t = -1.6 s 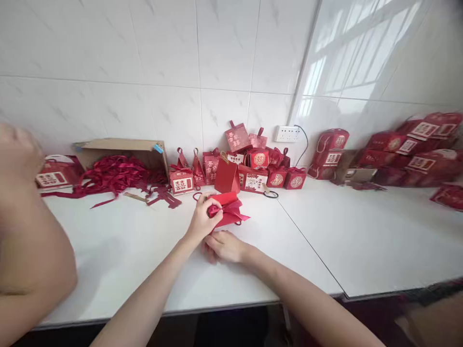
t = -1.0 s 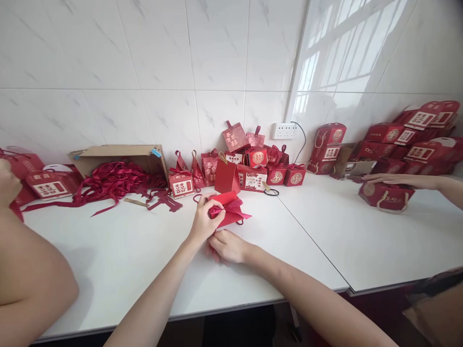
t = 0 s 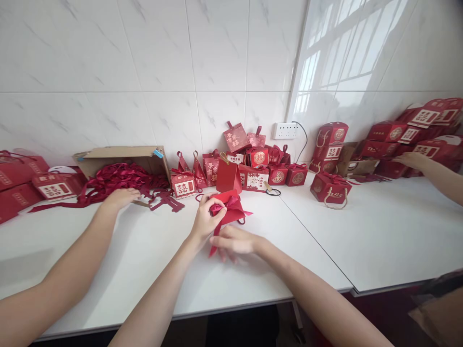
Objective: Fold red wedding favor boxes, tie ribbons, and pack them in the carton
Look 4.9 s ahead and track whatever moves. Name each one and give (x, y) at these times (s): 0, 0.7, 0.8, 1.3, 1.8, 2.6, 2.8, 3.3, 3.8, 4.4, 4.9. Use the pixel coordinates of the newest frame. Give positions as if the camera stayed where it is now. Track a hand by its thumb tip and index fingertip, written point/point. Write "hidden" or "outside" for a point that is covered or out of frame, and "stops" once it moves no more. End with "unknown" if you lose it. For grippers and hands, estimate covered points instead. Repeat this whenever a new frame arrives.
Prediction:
left hand: (223, 208)/(223, 208) (223, 208)/(223, 208) (223, 208)/(223, 208) (223, 205)/(219, 207) (213, 200)/(212, 205) (212, 199)/(211, 204) (213, 199)/(210, 205) (209, 198)/(205, 203) (208, 196)/(207, 201) (213, 198)/(209, 204) (221, 210)/(215, 201)
right hand: (210, 240)/(218, 256) (240, 223)/(249, 225) (241, 227)/(249, 228) (237, 196)/(247, 204) (234, 199)/(240, 205) (236, 196)/(240, 205) (239, 194)/(239, 201) (227, 210)/(225, 195) (234, 200)/(240, 206) (233, 201)/(237, 192) (239, 198)/(238, 191)

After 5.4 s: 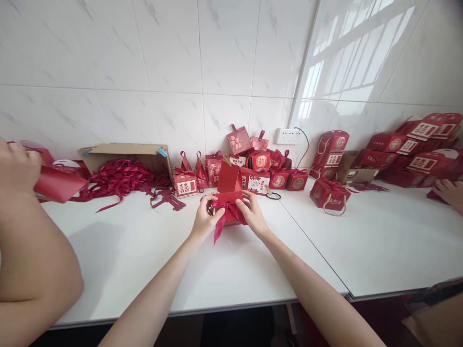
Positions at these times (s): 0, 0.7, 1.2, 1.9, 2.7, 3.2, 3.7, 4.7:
left hand: (223, 208)/(217, 201) (223, 211)/(218, 202) (224, 213)/(219, 204) (220, 202)/(211, 208) (216, 201)/(212, 207) (210, 198)/(209, 202) (210, 196)/(209, 198) (233, 220)/(233, 221)
right hand: (237, 199)/(240, 192) (238, 200)/(241, 194) (239, 201)/(242, 195) (239, 199)/(245, 204) (229, 212)/(240, 194) (226, 222)/(236, 189) (227, 215)/(242, 186) (225, 221)/(252, 189)

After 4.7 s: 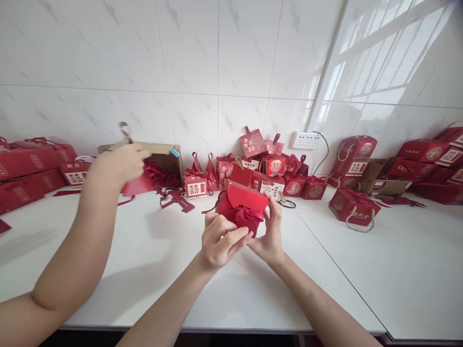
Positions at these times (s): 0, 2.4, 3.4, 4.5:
left hand: (248, 231)/(248, 232) (262, 190)/(225, 116) (224, 200)/(225, 208) (237, 216)/(231, 211)
right hand: (237, 230)/(270, 197) (239, 223)/(266, 191) (240, 226)/(253, 194) (249, 219)/(255, 194)

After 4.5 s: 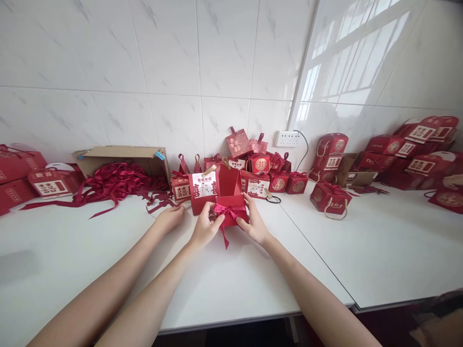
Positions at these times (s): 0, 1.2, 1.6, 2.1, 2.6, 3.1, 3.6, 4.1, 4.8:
left hand: (224, 216)/(219, 212) (217, 211)/(217, 209) (215, 206)/(215, 206) (220, 216)/(228, 215) (222, 216)/(230, 217) (222, 215)/(231, 217) (222, 215)/(232, 218) (221, 219)/(231, 229) (228, 223)/(230, 239)
right hand: (237, 218)/(241, 193) (232, 225)/(239, 193) (227, 226)/(239, 190) (228, 228)/(250, 191) (227, 228)/(250, 192) (228, 228)/(250, 191) (228, 228)/(249, 192) (230, 233)/(256, 193) (234, 236)/(258, 193)

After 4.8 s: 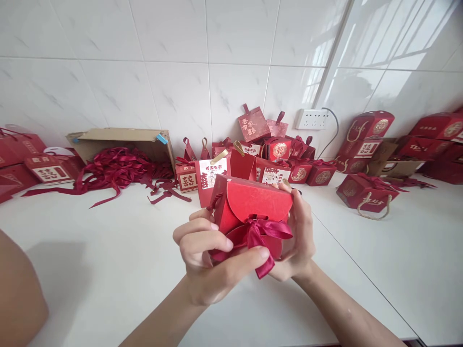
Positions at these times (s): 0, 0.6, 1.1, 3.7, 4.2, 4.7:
red box with white label and gold handle: (212, 178) (212, 178) (212, 178) hidden hidden (212, 194)
left hand: (254, 237)/(255, 258) (250, 234)/(255, 255) (250, 228)/(246, 257) unknown

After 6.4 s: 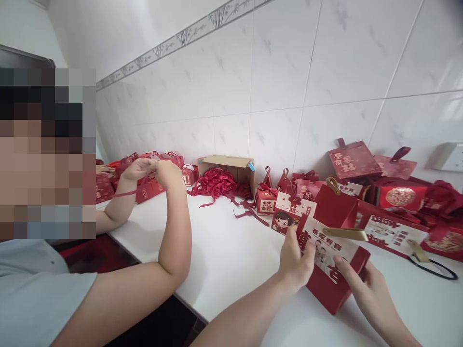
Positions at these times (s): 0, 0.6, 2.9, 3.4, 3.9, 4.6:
red box with white label and gold handle: (331, 263) (330, 261) hidden hidden (367, 287) (366, 295)

